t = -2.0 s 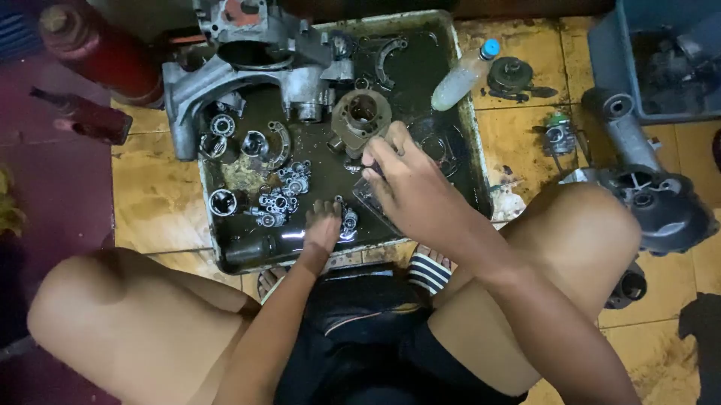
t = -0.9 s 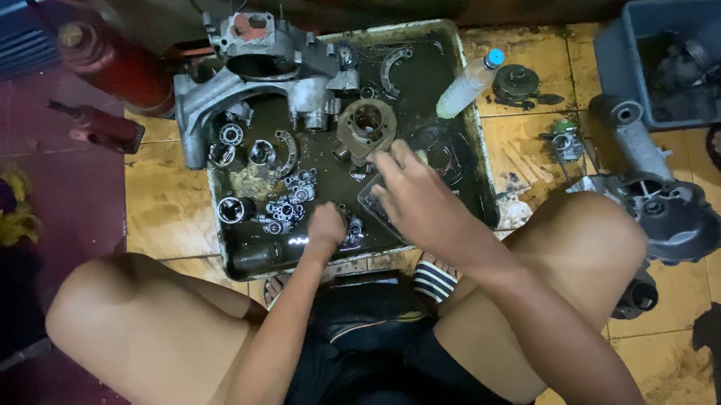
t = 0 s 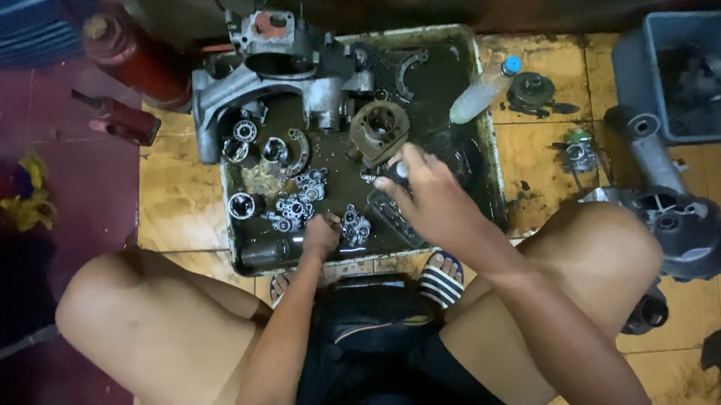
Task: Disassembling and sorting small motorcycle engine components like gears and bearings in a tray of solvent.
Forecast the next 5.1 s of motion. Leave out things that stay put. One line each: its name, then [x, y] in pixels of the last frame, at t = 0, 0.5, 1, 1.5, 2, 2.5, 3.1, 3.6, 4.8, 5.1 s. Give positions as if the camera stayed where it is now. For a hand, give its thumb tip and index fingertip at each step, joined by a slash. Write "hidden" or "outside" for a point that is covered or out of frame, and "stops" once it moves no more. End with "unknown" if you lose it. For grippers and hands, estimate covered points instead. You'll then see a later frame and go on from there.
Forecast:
long screwdriver with dark red handle: [386, 180] [373, 188] [406, 187] [435, 182] [467, 149] [446, 138] [476, 137] [522, 152] [459, 197] [458, 196]
left hand: [341, 228]/[333, 229] [343, 236]/[338, 232] [345, 234]/[342, 239] [352, 225]/[345, 239] [359, 205]/[332, 215] [372, 174]/[358, 183] [361, 198]/[365, 204] [359, 225]/[347, 216] [353, 238]/[352, 236] [347, 236]/[349, 235]
right hand: [383, 186]/[396, 166] [369, 194]/[375, 167] [408, 196]/[407, 177] [460, 200]/[449, 167] [498, 147]/[492, 119] [458, 131]/[456, 106] [492, 120]/[490, 108] [584, 124]/[567, 140] [455, 221]/[464, 212] [448, 226]/[449, 205]

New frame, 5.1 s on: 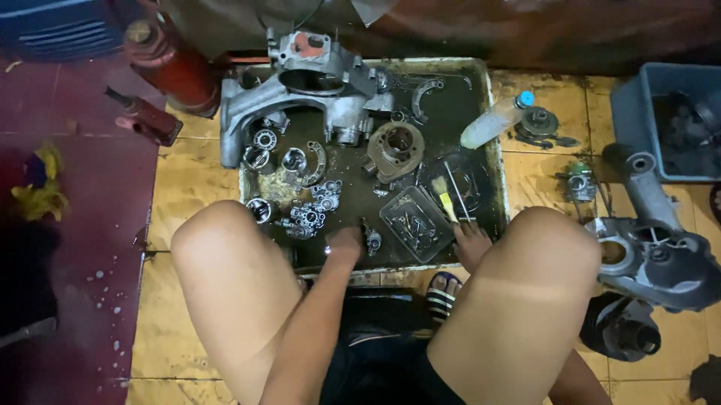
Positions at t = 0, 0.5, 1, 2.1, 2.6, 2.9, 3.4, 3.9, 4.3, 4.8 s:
small paintbrush with black handle: [447, 205] [442, 206] [473, 167] [351, 233] [368, 223] [372, 227] [372, 227] [363, 235] [372, 227] [365, 226]
left hand: [356, 248]/[357, 246] [350, 249]/[348, 247] [355, 252]/[359, 240] [354, 264]/[353, 265] [350, 263]/[349, 262] [348, 260]/[347, 260] [348, 261]/[350, 260] [349, 260]/[351, 256] stops
right hand: [452, 245]/[454, 225] [462, 230]/[463, 227] [489, 148]/[488, 149] [364, 221]/[360, 217] [370, 213]/[367, 213] [373, 222]/[370, 224] [369, 226]/[372, 228] [361, 236]/[364, 233] [367, 231]/[374, 224] [355, 225]/[355, 213]

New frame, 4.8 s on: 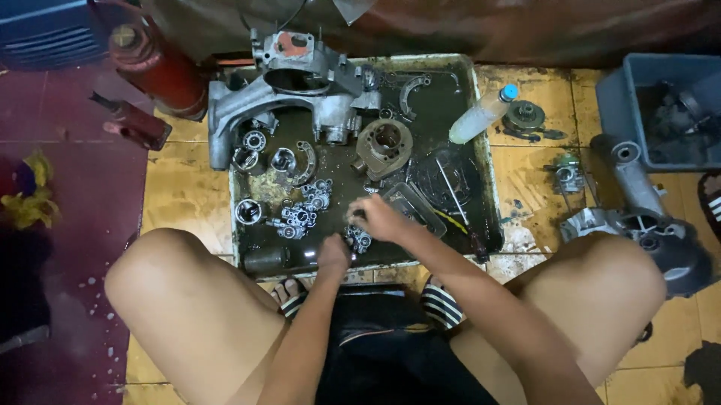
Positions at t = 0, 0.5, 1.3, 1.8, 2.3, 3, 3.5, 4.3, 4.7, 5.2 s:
small paintbrush with black handle: [355, 218] [367, 220] [367, 212] [375, 216] [369, 207] [363, 209] [353, 229] [360, 221] [365, 213] [369, 216]
right hand: [348, 221]/[348, 210] [365, 229]/[369, 222] [363, 220]/[363, 219] [376, 229]/[381, 218] [364, 212]/[361, 210] [356, 216]/[362, 212] [350, 235]/[352, 230] [361, 227]/[366, 224] [360, 218]/[365, 215] [363, 215]/[365, 217]

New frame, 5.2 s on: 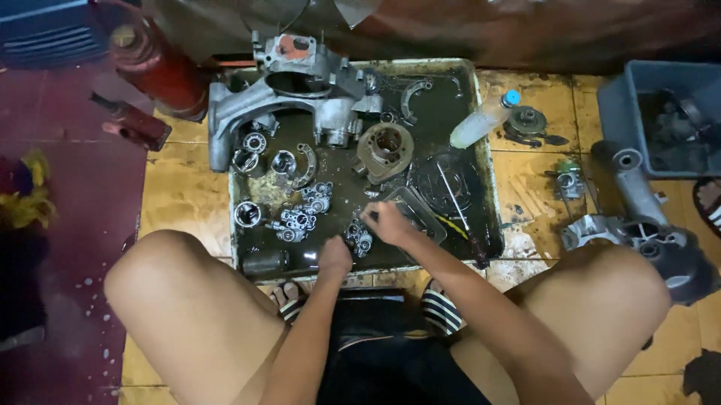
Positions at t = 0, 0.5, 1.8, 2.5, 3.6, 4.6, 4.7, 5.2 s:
small paintbrush with black handle: [367, 219] [360, 219] [354, 228] [355, 222] [362, 218] [373, 223] [374, 216] [371, 213]
left hand: [343, 257]/[345, 255] [342, 258]/[343, 256] [347, 258]/[344, 255] [347, 257]/[343, 254] [348, 260]/[347, 258] [337, 254]/[339, 249] [337, 254]/[338, 248] [333, 249]/[331, 242]
right hand: [362, 218]/[363, 220] [358, 227]/[357, 228] [348, 235]/[354, 232] [350, 230]/[352, 227] [361, 223]/[360, 221] [371, 224]/[370, 222] [370, 218]/[369, 216] [368, 218]/[364, 213]

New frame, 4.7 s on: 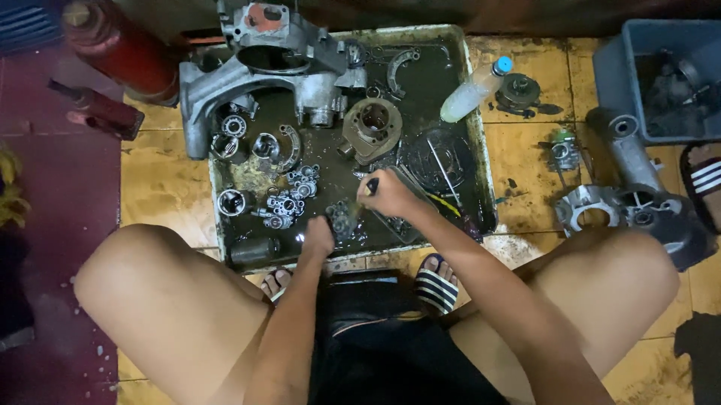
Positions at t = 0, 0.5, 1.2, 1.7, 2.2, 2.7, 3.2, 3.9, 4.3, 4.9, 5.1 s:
small paintbrush with black handle: [363, 198] [360, 195] [356, 189] [362, 205] [357, 196] [342, 204] [351, 203] [347, 219] [356, 211] [373, 194] [373, 199]
left hand: [327, 239]/[328, 232] [324, 233]/[321, 226] [326, 234]/[322, 230] [328, 236]/[322, 231] [327, 239]/[323, 235] [338, 236]/[330, 237] [331, 238]/[324, 234] [322, 241]/[321, 236] [317, 228]/[313, 227] [316, 242]/[311, 235] [314, 242]/[309, 235]
right hand: [358, 201]/[357, 199] [357, 200]/[352, 196] [350, 192]/[348, 188] [356, 207]/[358, 207] [354, 201]/[351, 199] [332, 212]/[337, 212] [353, 209]/[358, 203] [351, 227]/[352, 226] [355, 216]/[356, 217] [370, 200]/[368, 198] [369, 201]/[368, 199]

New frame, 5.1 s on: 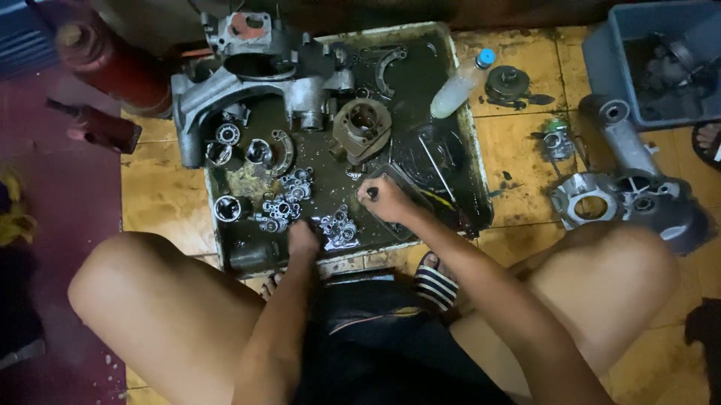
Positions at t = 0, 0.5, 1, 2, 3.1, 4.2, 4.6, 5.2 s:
small paintbrush with black handle: [366, 198] [379, 160] [378, 159] [352, 199] [351, 204] [361, 203] [368, 199] [367, 230]
small metal gear assembly: [337, 228] [347, 231] [349, 232] [339, 230] [320, 219] [332, 222] [339, 228] [336, 227]
left hand: [313, 244]/[308, 238] [356, 200]/[356, 207] [338, 199]/[341, 193] [353, 245]/[330, 230] [326, 224]/[317, 214] [343, 241]/[327, 223] [347, 251]/[327, 220] [347, 242]/[322, 222]
right hand: [362, 200]/[360, 198] [383, 157]/[379, 153] [378, 156]/[373, 152] [346, 202]/[348, 196] [356, 204]/[356, 201] [365, 203]/[363, 200] [371, 200]/[372, 195] [375, 264]/[374, 255]

